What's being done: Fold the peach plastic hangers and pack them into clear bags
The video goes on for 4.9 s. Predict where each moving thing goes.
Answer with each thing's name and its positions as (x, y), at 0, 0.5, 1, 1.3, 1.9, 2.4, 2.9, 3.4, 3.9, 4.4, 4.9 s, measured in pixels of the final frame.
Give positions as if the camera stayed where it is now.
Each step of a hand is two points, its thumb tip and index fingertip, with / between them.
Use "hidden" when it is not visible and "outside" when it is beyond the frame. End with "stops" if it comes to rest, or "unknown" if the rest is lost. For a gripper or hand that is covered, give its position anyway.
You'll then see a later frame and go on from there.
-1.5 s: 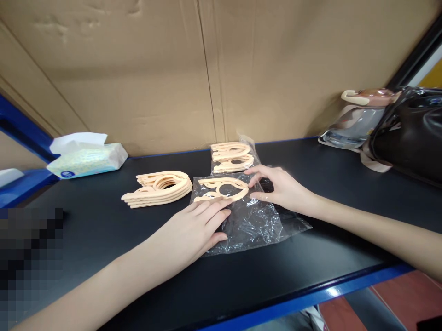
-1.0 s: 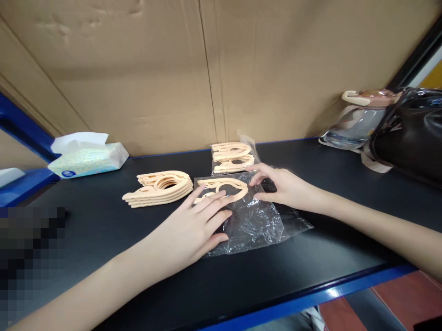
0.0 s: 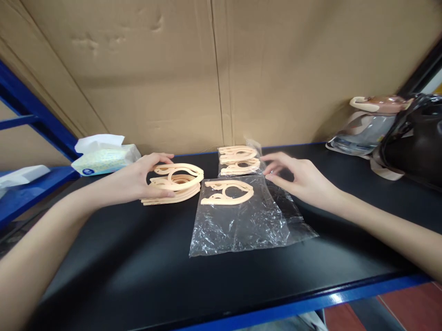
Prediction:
peach folding hanger: (176, 176) (236, 205) (239, 197) (255, 199) (263, 192) (260, 188) (241, 194) (243, 208) (247, 206) (239, 204) (239, 205)
left hand: (172, 189)/(173, 163) (238, 231)/(231, 187) (226, 215)/(226, 176) (222, 218)/(225, 173) (250, 280)/(267, 228) (250, 266)/(262, 259) (222, 211)/(227, 217) (221, 213)/(230, 190) (240, 249)/(243, 190) (227, 221)/(234, 188) (226, 220)/(230, 200)
right hand: (269, 177)/(260, 163) (258, 202)/(249, 184) (259, 193)/(253, 178) (260, 195)/(254, 178) (261, 181)/(261, 172) (262, 178)/(260, 170) (257, 189)/(252, 180) (256, 196)/(248, 187) (254, 194)/(251, 184) (254, 200)/(248, 188) (256, 205)/(248, 189)

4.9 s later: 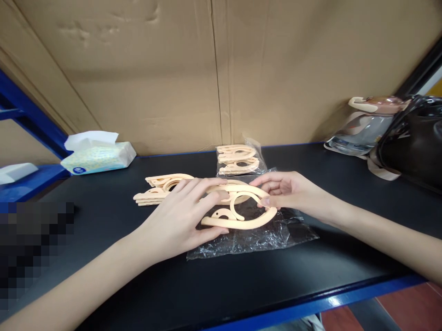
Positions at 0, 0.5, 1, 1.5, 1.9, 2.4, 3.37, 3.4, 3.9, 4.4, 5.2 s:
clear plastic bag: (249, 232) (249, 232) (249, 232) (249, 232) (249, 232) (246, 218) (242, 219) (242, 219) (243, 222) (247, 215) (249, 214)
peach folding hanger: (239, 207) (238, 208) (238, 210) (243, 219) (267, 194) (294, 202) (254, 223) (252, 223) (240, 230) (244, 220) (233, 223)
left hand: (225, 222)/(230, 201) (223, 226)/(229, 198) (222, 225)/(230, 197) (234, 233)/(236, 201) (235, 226)/(238, 192) (207, 210)/(223, 213) (192, 200)/(208, 199) (192, 200)/(208, 200) (208, 248)/(213, 204) (227, 245)/(219, 198) (224, 244)/(220, 198)
right hand: (256, 206)/(248, 190) (257, 207)/(253, 190) (257, 209)/(251, 194) (253, 245)/(237, 198) (275, 211)/(253, 175) (307, 212)/(273, 179) (279, 235)/(248, 187) (278, 235)/(247, 187) (267, 236)/(239, 189) (273, 219)/(248, 183) (261, 224)/(244, 184)

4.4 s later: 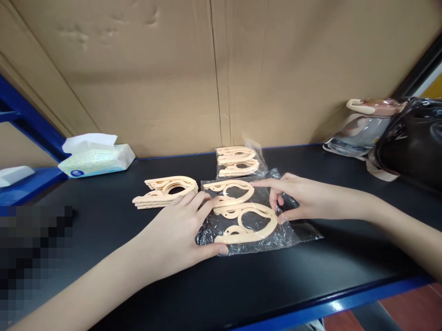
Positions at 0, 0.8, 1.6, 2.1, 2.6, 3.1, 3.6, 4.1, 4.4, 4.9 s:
peach folding hanger: (245, 223) (234, 226) stops
peach folding hanger: (165, 188) (165, 188) (172, 188) (176, 177) (244, 218) (244, 214) (244, 211) (248, 214) (256, 212) (297, 195)
left hand: (229, 248)/(220, 201) (226, 247)/(221, 200) (174, 202)/(175, 173) (182, 190)/(175, 167) (244, 238)/(238, 194) (239, 245)/(238, 183) (231, 230)/(226, 188) (237, 230)/(228, 191) (243, 236)/(232, 191) (212, 205)/(219, 202)
right hand: (275, 222)/(249, 185) (262, 226)/(245, 186) (277, 189)/(261, 174) (272, 188)/(260, 175) (259, 225)/(270, 224) (262, 221)/(261, 218) (262, 210)/(270, 216) (257, 243)/(240, 189) (265, 231)/(243, 184) (308, 207)/(282, 177)

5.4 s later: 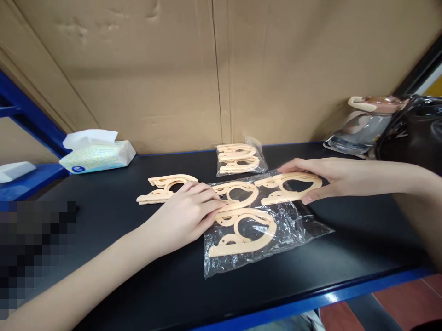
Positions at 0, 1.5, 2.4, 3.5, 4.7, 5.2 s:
peach folding hanger: (289, 188) (238, 202) (237, 199) (235, 199) (234, 194) (234, 194)
peach folding hanger: (166, 187) (166, 187) (166, 187) (166, 187) (172, 186) (185, 170)
left hand: (220, 210)/(227, 209) (204, 192)/(212, 193) (208, 193)/(216, 190) (219, 206)/(226, 191) (173, 198)/(171, 174) (188, 187)/(177, 159)
right hand: (300, 200)/(275, 173) (263, 208)/(244, 176) (257, 205)/(248, 174) (256, 201)/(247, 170) (275, 177)/(262, 176) (273, 172)/(266, 162)

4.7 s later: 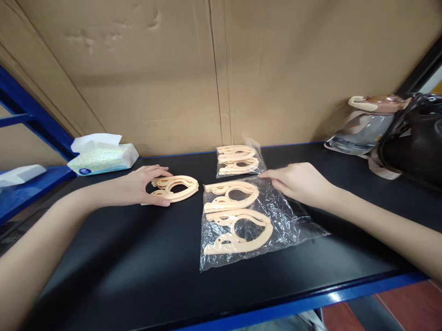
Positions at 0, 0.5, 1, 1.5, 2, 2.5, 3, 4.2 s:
peach folding hanger: (172, 188) (183, 172) (235, 209) (240, 196) (247, 209) (298, 168) (283, 206) (250, 225)
left hand: (173, 199)/(172, 176) (187, 188)/(177, 161) (238, 235)/(229, 190) (219, 214)/(216, 177) (237, 229)/(229, 190) (204, 240)/(222, 197) (206, 240)/(222, 196) (206, 244)/(221, 195)
right hand: (273, 178)/(261, 177) (270, 173)/(263, 163) (254, 208)/(243, 187) (257, 188)/(251, 174) (249, 237)/(236, 191) (295, 179)/(288, 156) (292, 223)/(268, 193) (276, 238)/(245, 204)

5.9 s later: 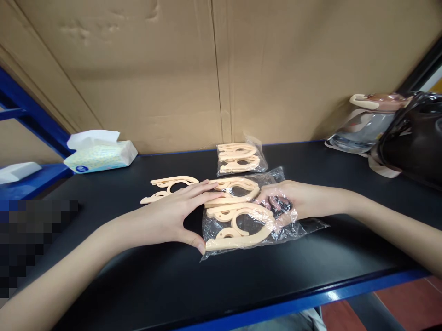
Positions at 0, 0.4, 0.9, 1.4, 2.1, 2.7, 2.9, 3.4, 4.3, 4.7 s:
peach folding hanger: (169, 188) (169, 188) (169, 188) (169, 188) (169, 188) (175, 181) (180, 179) (211, 180) (243, 201) (246, 191)
left hand: (208, 247)/(223, 195) (206, 240)/(215, 188) (208, 257)/(212, 188) (211, 246)/(218, 194) (198, 210)/(201, 169) (183, 189)/(178, 174) (188, 187)/(182, 174) (212, 195)/(207, 156) (238, 224)/(235, 179) (226, 210)/(226, 173)
right hand: (272, 229)/(256, 213) (273, 228)/(278, 216) (271, 231)/(281, 218) (270, 230)/(272, 220) (278, 216)/(293, 210) (275, 185)/(296, 186) (275, 183)/(293, 185) (279, 172)/(283, 178) (262, 196)/(255, 179) (263, 183)/(258, 172)

